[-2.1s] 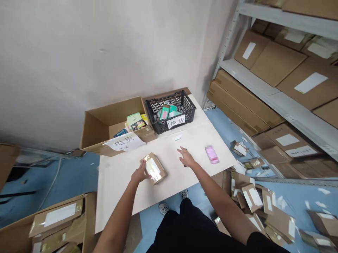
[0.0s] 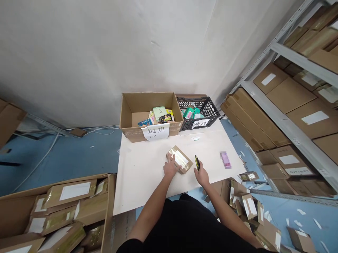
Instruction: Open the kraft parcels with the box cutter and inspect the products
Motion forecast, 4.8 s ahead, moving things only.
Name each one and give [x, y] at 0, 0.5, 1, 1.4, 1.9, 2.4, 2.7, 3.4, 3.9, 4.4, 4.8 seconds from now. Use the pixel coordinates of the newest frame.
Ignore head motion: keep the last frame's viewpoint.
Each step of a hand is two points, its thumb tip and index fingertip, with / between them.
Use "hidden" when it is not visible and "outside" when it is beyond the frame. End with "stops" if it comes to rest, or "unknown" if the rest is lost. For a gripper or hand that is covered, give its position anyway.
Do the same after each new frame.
small kraft parcel: [180, 160] [180, 156] [178, 156] [178, 156] [178, 154] [176, 154] [176, 157] [177, 158] [181, 158] [189, 156] [178, 155]
black and yellow box cutter: [198, 164] [199, 147] [202, 156] [204, 162] [195, 149] [189, 156] [193, 143] [201, 158] [197, 158] [195, 158] [193, 158]
left hand: [180, 166]/[174, 154] [180, 166]/[176, 159] [182, 162]/[180, 154] [183, 161]/[181, 153] [173, 157]/[168, 154] [173, 163]/[177, 151] [177, 164]/[175, 156] [180, 164]/[179, 156] [176, 159]/[173, 154] [186, 162]/[185, 158] [178, 162]/[171, 159]
right hand: [195, 168]/[198, 161] [196, 147]/[194, 147] [193, 153]/[196, 157] [195, 160]/[198, 164] [184, 152]/[189, 152] [182, 162]/[186, 158] [184, 149]/[188, 146] [192, 156]/[197, 160] [188, 156]/[191, 158] unknown

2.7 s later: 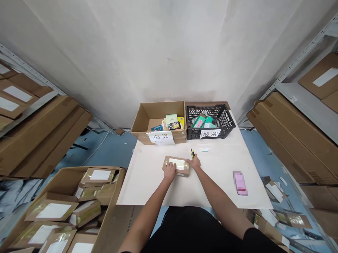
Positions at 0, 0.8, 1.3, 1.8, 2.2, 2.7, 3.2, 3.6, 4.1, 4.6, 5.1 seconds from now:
small kraft parcel: [177, 166] [178, 167] [181, 167] [190, 167] [180, 164] stops
black and yellow box cutter: [193, 155] [198, 172] [193, 171] [191, 171] [190, 170] [188, 166] [178, 158] [183, 163] [202, 173] [200, 165] [201, 174]
left hand: [176, 173]/[176, 164] [180, 173]/[181, 165] [175, 167]/[174, 162] [185, 173]/[186, 169] [178, 171]/[174, 166] [174, 164]/[169, 157] [179, 168]/[174, 156] [179, 168]/[173, 156] [180, 167]/[175, 158] [182, 168]/[180, 160] [182, 169]/[181, 161]
right hand: [186, 159]/[192, 156] [193, 168]/[197, 173] [189, 167]/[193, 170] unknown

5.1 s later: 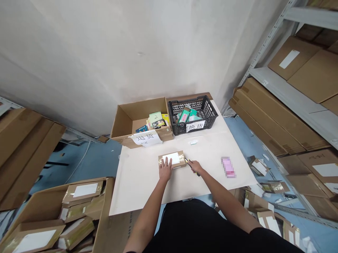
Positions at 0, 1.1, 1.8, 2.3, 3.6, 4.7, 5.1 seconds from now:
small kraft parcel: [172, 160] [173, 158] [177, 156] [177, 156] [176, 161] stops
black and yellow box cutter: [192, 167] [182, 156] [196, 165] [196, 162] [203, 164] stops
left hand: [173, 166]/[171, 158] [168, 167]/[173, 157] [183, 162]/[182, 152] [184, 162]/[183, 153] [174, 161]/[167, 161] [163, 162]/[159, 159] [170, 168]/[174, 167]
right hand: [186, 160]/[191, 166] [176, 162]/[182, 158] [194, 156]/[194, 163] [192, 156]/[193, 161] [179, 158]/[186, 152] unknown

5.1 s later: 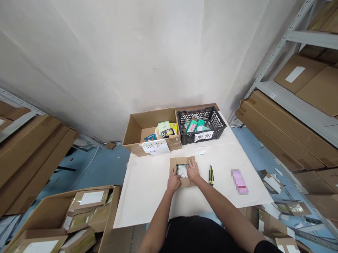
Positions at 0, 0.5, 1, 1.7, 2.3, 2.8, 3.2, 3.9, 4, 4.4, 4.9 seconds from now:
small kraft parcel: [182, 171] [184, 172] [185, 171] [172, 180] [160, 178] [142, 178] [141, 181] [137, 182] stops
green and white product box: [182, 171] [182, 171] [184, 172] [175, 174] [161, 178] [159, 169] [176, 173] [172, 172] [173, 173] [168, 171] [170, 171]
left hand: [178, 178]/[182, 177] [185, 191]/[184, 184] [184, 191]/[184, 188] [172, 195]/[173, 193] [163, 193]/[165, 189] [144, 195]/[146, 193] [143, 196]/[144, 191] [169, 177]/[175, 168] [171, 175]/[175, 169] [166, 164]/[164, 158] [170, 167]/[171, 166]
right hand: [188, 171]/[185, 166] [190, 165]/[186, 155] [186, 185]/[179, 169] [175, 173]/[172, 166] [160, 177]/[157, 168] [161, 174]/[158, 164] [176, 177]/[179, 164] [178, 177]/[176, 164] [177, 178]/[175, 165] [170, 176]/[171, 166] [172, 173]/[174, 163]

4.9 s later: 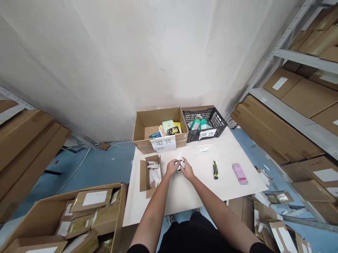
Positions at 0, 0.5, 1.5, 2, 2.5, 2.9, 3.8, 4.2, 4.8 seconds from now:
light blue bottle: hidden hidden [179, 163] [186, 144] [189, 145] [200, 143] [191, 145] [186, 147] [180, 158]
left hand: [179, 161]/[179, 161] [178, 163]/[179, 160] [179, 170]/[178, 160] [181, 171]/[176, 152] [194, 143]/[180, 125] [204, 137]/[182, 120] [196, 139]/[175, 122] [189, 141]/[173, 123] [180, 152]/[181, 147]
right hand: [182, 167]/[182, 158] [185, 165]/[182, 162] [179, 166]/[181, 162] [187, 139]/[191, 134] [194, 149]/[191, 131] [200, 152]/[200, 128] [192, 157]/[196, 132] [185, 159]/[192, 136] [185, 160]/[186, 162]

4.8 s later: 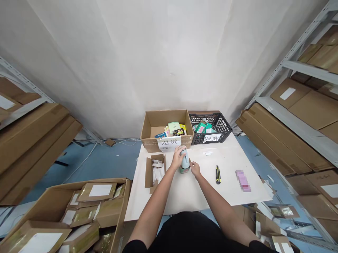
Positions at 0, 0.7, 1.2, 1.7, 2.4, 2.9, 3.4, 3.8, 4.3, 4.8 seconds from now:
small kraft parcel: [156, 172] [156, 172] [156, 172] [156, 172] [156, 172] [156, 172] [156, 172] [156, 172] [156, 175] [169, 166]
green and white product box: [184, 169] [182, 166] [181, 165] [182, 166] [182, 166] [196, 145] [198, 136] [199, 130] stops
left hand: [186, 153]/[187, 148] [180, 163]/[180, 159] [179, 165]/[180, 158] [179, 168]/[181, 163] [180, 170]/[181, 164] [196, 144]/[196, 139] [200, 115]/[197, 107] [186, 130]/[185, 122] [155, 183]/[155, 176] [169, 183]/[169, 181]
right hand: [189, 161]/[189, 164] [187, 162]/[189, 167] [186, 170]/[184, 164] [186, 167]/[184, 164] [185, 170]/[185, 164] [201, 144]/[200, 141] unknown

